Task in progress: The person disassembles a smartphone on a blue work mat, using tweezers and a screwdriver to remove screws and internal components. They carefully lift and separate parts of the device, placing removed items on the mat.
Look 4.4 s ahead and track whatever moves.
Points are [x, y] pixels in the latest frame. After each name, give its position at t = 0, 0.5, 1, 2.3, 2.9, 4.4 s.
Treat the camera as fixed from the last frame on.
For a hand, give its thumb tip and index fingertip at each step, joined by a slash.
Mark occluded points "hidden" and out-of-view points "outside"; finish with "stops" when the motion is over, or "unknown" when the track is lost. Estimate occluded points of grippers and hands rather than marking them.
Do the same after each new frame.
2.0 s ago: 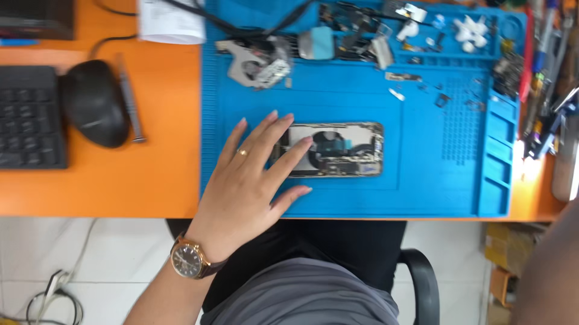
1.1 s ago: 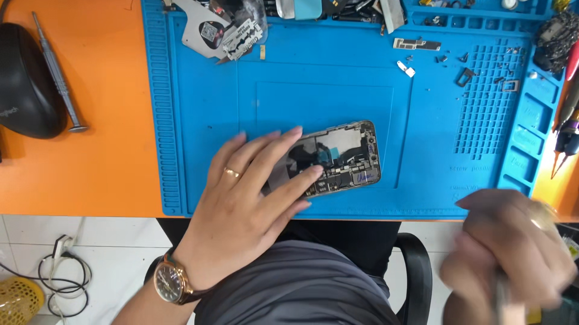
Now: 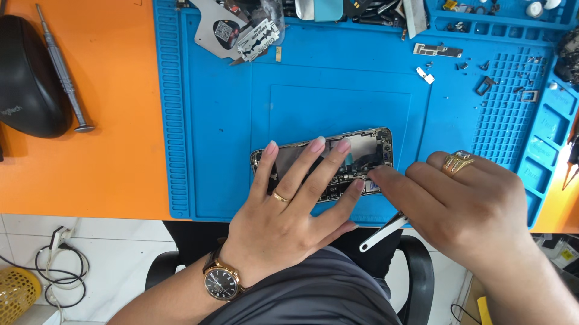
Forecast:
opened smartphone chassis: [323, 168] [328, 173] [386, 238] [385, 240] [392, 254] [332, 180]
metal tweezers: [398, 222] [437, 235] [496, 282] outside outside [465, 234]
left hand: [363, 222]/[362, 182] [332, 210]/[336, 132] [381, 258]/[379, 197] [388, 258]/[385, 213] [391, 249]/[406, 231] [363, 225]/[365, 175]
right hand: [400, 167]/[379, 173] [404, 239]/[377, 218] [430, 249]/[435, 240] [399, 245]/[423, 245] [410, 240]/[432, 247] [421, 200]/[447, 194]

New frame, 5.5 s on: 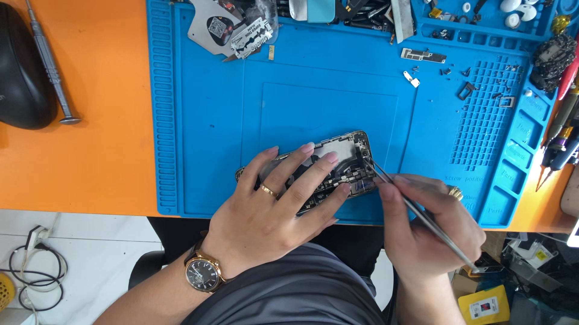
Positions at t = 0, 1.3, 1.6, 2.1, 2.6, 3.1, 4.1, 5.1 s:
metal tweezers: [422, 215] [412, 231] [419, 225] [411, 234] [408, 233] [407, 226] [407, 222] [456, 248]
right hand: [389, 180]/[397, 182] [368, 203]/[383, 202] [373, 200]/[386, 200] [365, 211]/[379, 205] [364, 213]/[375, 205] [360, 206]/[372, 202] [365, 199]/[375, 198] [413, 225]/[418, 213]

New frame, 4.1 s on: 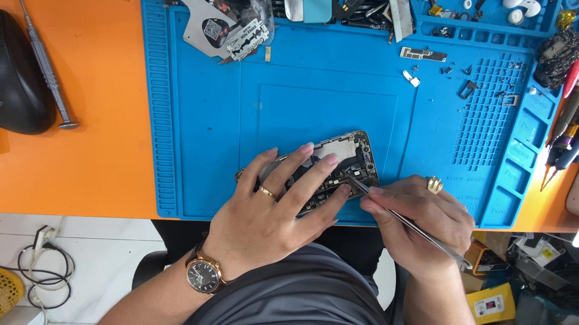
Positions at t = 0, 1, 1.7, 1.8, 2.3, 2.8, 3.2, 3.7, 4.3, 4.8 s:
metal tweezers: [408, 223] [457, 249] [373, 204] [370, 194] [395, 209] [378, 207] [381, 186] [384, 187] [391, 189] [396, 184]
left hand: [340, 210]/[349, 187] [341, 210]/[348, 187] [334, 210]/[338, 189] [336, 205]/[336, 190] [330, 203]/[336, 185] [334, 206]/[338, 182] [327, 204]/[337, 182] [328, 204]/[338, 181] [328, 204]/[339, 188] [327, 203]/[339, 188]
right hand: [365, 199]/[375, 198] [414, 226]/[419, 214] [361, 177]/[363, 176] [361, 173]/[367, 174] [381, 171]/[383, 171] [357, 168]/[356, 173] [366, 169]/[372, 167] [368, 169]/[372, 170] [374, 170]/[378, 169] [377, 166]/[379, 173]

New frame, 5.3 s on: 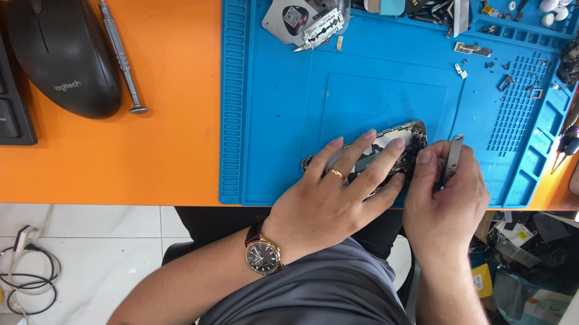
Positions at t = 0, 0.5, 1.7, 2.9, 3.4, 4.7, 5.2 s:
metal tweezers: [451, 166] [452, 166] [463, 169] [503, 201] [480, 202] outside [495, 20]
black flex cable component: [409, 151] [409, 151] [409, 151] [409, 151] [409, 151] [528, 45] [415, 39]
left hand: [385, 187]/[401, 173] [387, 188]/[401, 174] [388, 188]/[399, 174] [401, 193]/[414, 176] [396, 191]/[414, 176] [396, 201]/[422, 179] [397, 199]/[413, 183]
right hand: [431, 153]/[431, 159] [433, 152]/[432, 157] [441, 152]/[437, 154] [465, 171]/[466, 166] [445, 168]/[458, 171] outside [448, 17]/[460, 23]

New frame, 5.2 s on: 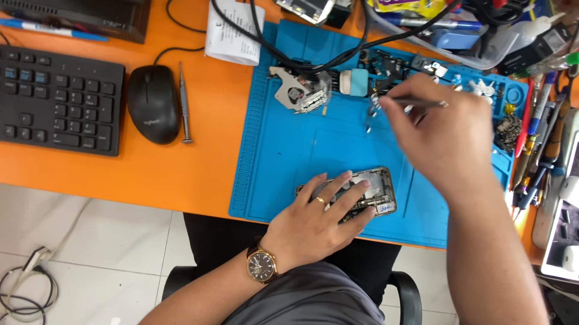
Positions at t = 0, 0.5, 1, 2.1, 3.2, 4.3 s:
metal tweezers: [412, 102] [412, 92] [491, 218] [414, 195] [414, 188] [412, 215]
black flex cable component: [373, 110] [363, 88] [347, 100] stops
left hand: [364, 225]/[372, 210] [365, 223]/[371, 210] [363, 223]/[375, 201] [377, 222]/[398, 209] [374, 222]/[385, 210] [377, 221]/[377, 204]
right hand: [384, 98]/[392, 102] [376, 94]/[385, 85] [474, 203]/[476, 198] [397, 202]/[393, 202] [391, 200]/[392, 203] [395, 209]/[387, 205]

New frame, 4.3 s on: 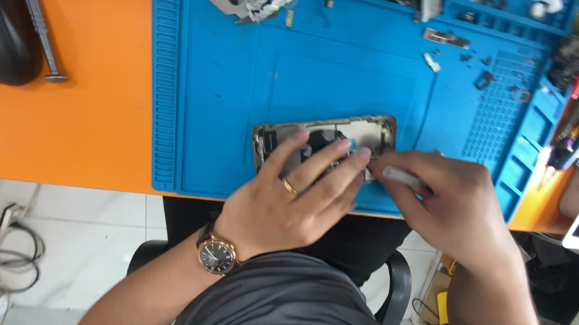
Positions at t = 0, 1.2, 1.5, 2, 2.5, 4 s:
metal tweezers: [412, 182] [438, 192] [468, 218] [415, 193] [410, 194] [407, 169]
left hand: [362, 193]/[363, 170] [361, 192]/[359, 173] [357, 192]/[377, 156] [365, 185]/[379, 172] [360, 193]/[372, 169] [360, 188]/[367, 171]
right hand: [389, 174]/[378, 168] [400, 193]/[393, 180] [430, 195]/[425, 190] [393, 181]/[389, 167] [388, 181]/[380, 169] [378, 176]/[378, 165]

